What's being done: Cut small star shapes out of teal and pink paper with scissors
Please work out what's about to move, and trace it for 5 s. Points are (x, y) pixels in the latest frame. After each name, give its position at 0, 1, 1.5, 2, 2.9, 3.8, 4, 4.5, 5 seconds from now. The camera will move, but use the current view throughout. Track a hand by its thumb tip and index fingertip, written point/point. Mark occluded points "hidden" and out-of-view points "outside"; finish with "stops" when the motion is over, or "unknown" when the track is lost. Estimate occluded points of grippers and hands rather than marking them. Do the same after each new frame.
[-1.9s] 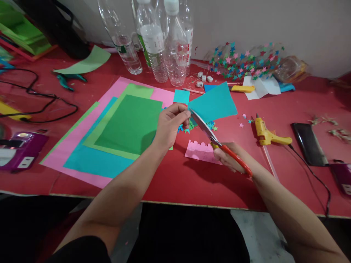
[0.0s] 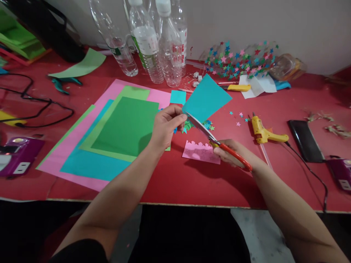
teal paper sheet: (207, 99) (201, 94) (197, 93) (189, 91) (192, 92) (201, 96) (198, 95) (205, 91) (202, 95)
left hand: (187, 116)/(182, 121) (186, 113)/(183, 120) (187, 112)/(184, 122) (188, 115)/(187, 123) (186, 114)/(185, 124) (189, 114)/(183, 122) (189, 115)/(182, 121) (193, 120)/(189, 116) (191, 115)/(188, 121)
right hand: (210, 152)/(224, 157) (206, 149)/(217, 157) (206, 148)/(213, 161) (205, 149)/(213, 160) (205, 150)/(214, 160) (207, 152)/(220, 158) (207, 150)/(219, 157) (207, 146)/(214, 158) (204, 150)/(218, 156)

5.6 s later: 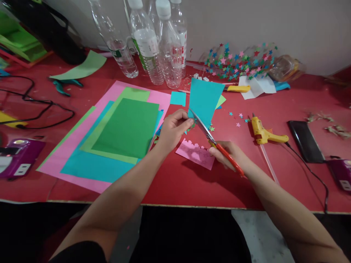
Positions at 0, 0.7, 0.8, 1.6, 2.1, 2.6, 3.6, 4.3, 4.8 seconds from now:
red and yellow handled scissors: (213, 141) (235, 122) (233, 123) (242, 121) (239, 119) (235, 124) (228, 134) (219, 141) (220, 142)
teal paper sheet: (205, 101) (183, 105) (176, 107) (208, 98) stops
small teal paper star piece: hidden hidden hidden hidden (222, 135) (217, 132) (209, 124) (193, 112) (198, 115)
left hand: (194, 120)/(188, 126) (178, 112)/(176, 117) (177, 110)/(174, 115) (204, 109)/(200, 112) (223, 141)/(219, 139) (216, 135)/(213, 134) (205, 127)/(202, 126) (191, 114)/(189, 118) (196, 118)/(194, 122)
right hand: (205, 151)/(220, 157) (231, 125)/(225, 139) (230, 125)/(224, 139) (232, 122)/(230, 135) (223, 132)/(234, 143) unknown

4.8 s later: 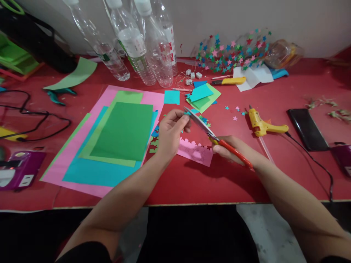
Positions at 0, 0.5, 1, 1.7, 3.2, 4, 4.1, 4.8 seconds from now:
right hand: (210, 150)/(223, 153) (213, 155)/(218, 156) (213, 151)/(223, 155) (209, 148)/(219, 154) (208, 149)/(218, 156) (205, 148)/(216, 156) (205, 148)/(216, 156) (206, 150)/(219, 156)

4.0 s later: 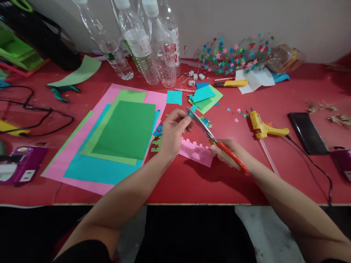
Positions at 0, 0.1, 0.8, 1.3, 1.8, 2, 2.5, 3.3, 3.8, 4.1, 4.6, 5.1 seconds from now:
red and yellow handled scissors: (213, 140) (213, 140) (213, 139) (214, 135) (236, 116) (235, 116) (236, 114) (222, 127) (220, 126) (229, 124) stops
pink paper strip with drawn stars: (195, 153) (195, 153) (195, 153) (195, 153) (195, 153) (195, 153) (196, 153) (197, 144) (198, 141) (202, 139) (197, 130) (198, 129)
small teal paper star piece: (192, 111) (191, 111) (191, 112) (186, 114) (205, 122) hidden hidden hidden hidden hidden hidden hidden
left hand: (191, 117)/(187, 121) (191, 117)/(187, 121) (188, 118)/(186, 122) (185, 116)/(184, 120) (202, 126)/(202, 129) (205, 125)/(203, 127) (199, 158)/(205, 143) (204, 138)/(202, 135) (205, 135)/(199, 131) (197, 120)/(196, 124) (212, 138)/(211, 148) (209, 140)/(207, 151)
right hand: (207, 148)/(218, 156) (207, 148)/(218, 156) (207, 151)/(221, 156) (209, 143)/(218, 153) (232, 117)/(227, 131) (232, 117)/(227, 131) (232, 117)/(227, 132) (219, 135)/(232, 140) (215, 137)/(218, 138) (221, 136)/(228, 135) (214, 139)/(221, 138) (213, 137)/(224, 138)

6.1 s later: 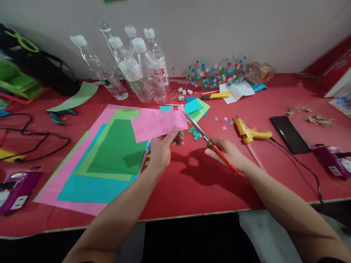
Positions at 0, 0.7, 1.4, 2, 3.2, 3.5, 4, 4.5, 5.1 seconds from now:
red and yellow handled scissors: (209, 142) (205, 150) (205, 150) (206, 151) (204, 151) (204, 151) (204, 151) stops
right hand: (203, 153)/(213, 153) (200, 162)/(214, 163) (199, 161)/(212, 162) (198, 160)/(211, 165) (197, 161)/(211, 166) (197, 161)/(212, 166) (196, 161)/(211, 165) (196, 161)/(211, 164) (198, 160)/(208, 166)

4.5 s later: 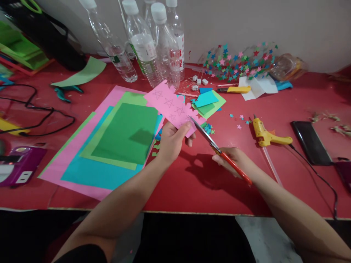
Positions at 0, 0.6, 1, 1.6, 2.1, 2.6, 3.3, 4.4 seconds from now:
pink paper strip with drawn stars: (172, 108) (175, 115) (173, 115) (178, 120) (179, 121) (179, 121) (176, 113) (178, 95)
left hand: (190, 123)/(192, 134) (188, 122)/(188, 126) (187, 123)/(184, 126) (192, 122)/(194, 134) (193, 122)/(196, 136) (193, 123)/(197, 134) (190, 120)/(189, 123) (189, 118)/(186, 119)
right hand: (209, 160)/(224, 165) (213, 159)/(221, 167) (215, 162)/(222, 169) (213, 155)/(218, 169) (210, 156)/(217, 171) (209, 155)/(217, 169) (208, 157)/(220, 166) (207, 157)/(220, 165)

